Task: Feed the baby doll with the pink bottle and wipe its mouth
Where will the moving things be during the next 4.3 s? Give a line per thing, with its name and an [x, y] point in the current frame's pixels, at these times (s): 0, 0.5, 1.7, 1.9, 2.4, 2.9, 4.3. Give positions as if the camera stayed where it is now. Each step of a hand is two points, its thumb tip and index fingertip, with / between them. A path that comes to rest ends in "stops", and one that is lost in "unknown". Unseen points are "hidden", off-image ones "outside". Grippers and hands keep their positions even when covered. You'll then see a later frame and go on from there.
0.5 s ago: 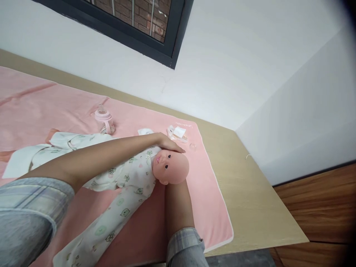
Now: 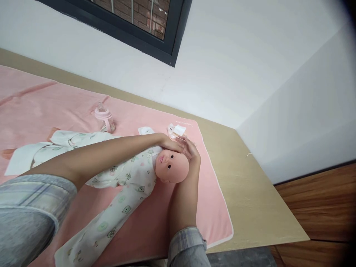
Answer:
baby doll in white pajamas: [118, 171] [119, 171] [112, 152] stops
white wipe: [180, 130] [180, 130] [164, 144] [158, 144] [158, 154] [164, 165] [164, 161]
left hand: [185, 154]/[183, 158] [185, 153]/[180, 160] [161, 145]/[161, 144] [158, 143]/[159, 142] [159, 149]/[156, 149] [162, 161]/[163, 165] [159, 154]/[166, 158]

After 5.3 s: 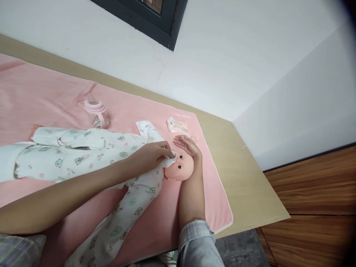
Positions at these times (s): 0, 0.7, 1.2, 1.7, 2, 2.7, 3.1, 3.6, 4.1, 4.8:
white wipe: [170, 159] [168, 157] [168, 161] [167, 158] [168, 156] [168, 155] [170, 160] [169, 159] [163, 140] [159, 139]
left hand: [163, 156]/[173, 160] [161, 154]/[171, 158] [167, 161]/[167, 164] [166, 157]/[167, 160] [166, 155]/[169, 156] [161, 151]/[171, 154] [164, 157]/[173, 159] [163, 156]/[172, 158] [159, 140]/[166, 144] [149, 132]/[157, 127]
right hand: [182, 136]/[179, 137] [182, 136]/[179, 137] [181, 136]/[179, 137] [182, 136]/[179, 137] [182, 136]/[179, 137] [182, 136]/[179, 137] [181, 136]/[179, 137] [181, 136]/[179, 136] [194, 135]/[187, 137] [168, 141]/[162, 143]

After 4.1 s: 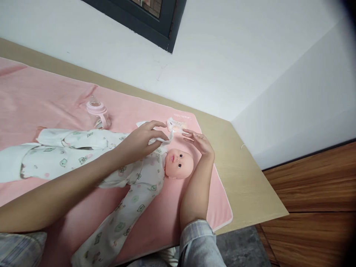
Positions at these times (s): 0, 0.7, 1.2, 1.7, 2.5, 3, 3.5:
pink baby bottle: [98, 113] [98, 113] [98, 113] [98, 113] [95, 113] [119, 104] [148, 125]
white wipe: [164, 139] [160, 139] [186, 135] [179, 125] [179, 125] [179, 125] hidden
clear bottle cap: hidden hidden hidden hidden [196, 139] [204, 128] [178, 113]
left hand: [160, 139]/[166, 143] [151, 131]/[158, 127] [110, 98]/[115, 95] [99, 91]/[101, 89] [99, 113]/[101, 106] [123, 107]/[119, 86] [152, 133]/[154, 107]
right hand: [193, 134]/[186, 137] [169, 140]/[163, 142] [189, 135]/[187, 130] [178, 134]/[178, 129] [191, 141]/[199, 135] [200, 128]/[207, 124] [168, 121]/[181, 96]

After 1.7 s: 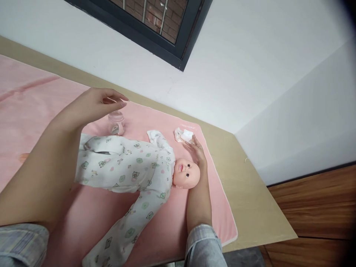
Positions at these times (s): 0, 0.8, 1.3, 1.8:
pink baby bottle: [116, 123] [117, 121] [143, 116] [167, 136]
clear bottle cap: hidden [201, 149] [210, 140] [193, 127]
left hand: [126, 104]/[127, 102] [119, 121]/[120, 115] [144, 118]/[142, 100] [167, 143]/[171, 120]
right hand: [187, 144]/[186, 139] [196, 151]/[204, 145] [207, 139]/[213, 136] [185, 134]/[196, 113]

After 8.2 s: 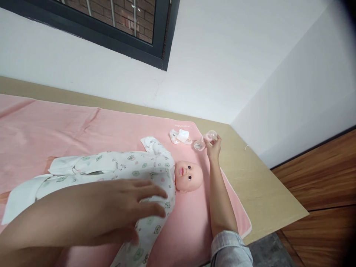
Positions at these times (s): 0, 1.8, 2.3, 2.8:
pink baby bottle: [204, 142] [104, 135] stops
clear bottle cap: [211, 136] [202, 149] stops
left hand: [138, 222]/[159, 216] [105, 140]/[104, 124] [107, 138]/[100, 128] [102, 129]/[85, 111]
right hand: [205, 139]/[215, 134] [198, 151]/[204, 147] [199, 148]/[206, 146] [204, 146]/[209, 145]

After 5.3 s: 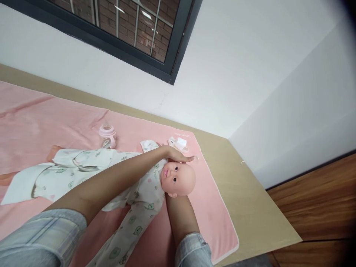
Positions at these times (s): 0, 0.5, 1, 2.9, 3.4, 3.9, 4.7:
pink baby bottle: [108, 136] [108, 136] [108, 136] [148, 164] [150, 166] stops
baby doll in white pajamas: [122, 191] [119, 185] [116, 179] hidden hidden [117, 192] [117, 192]

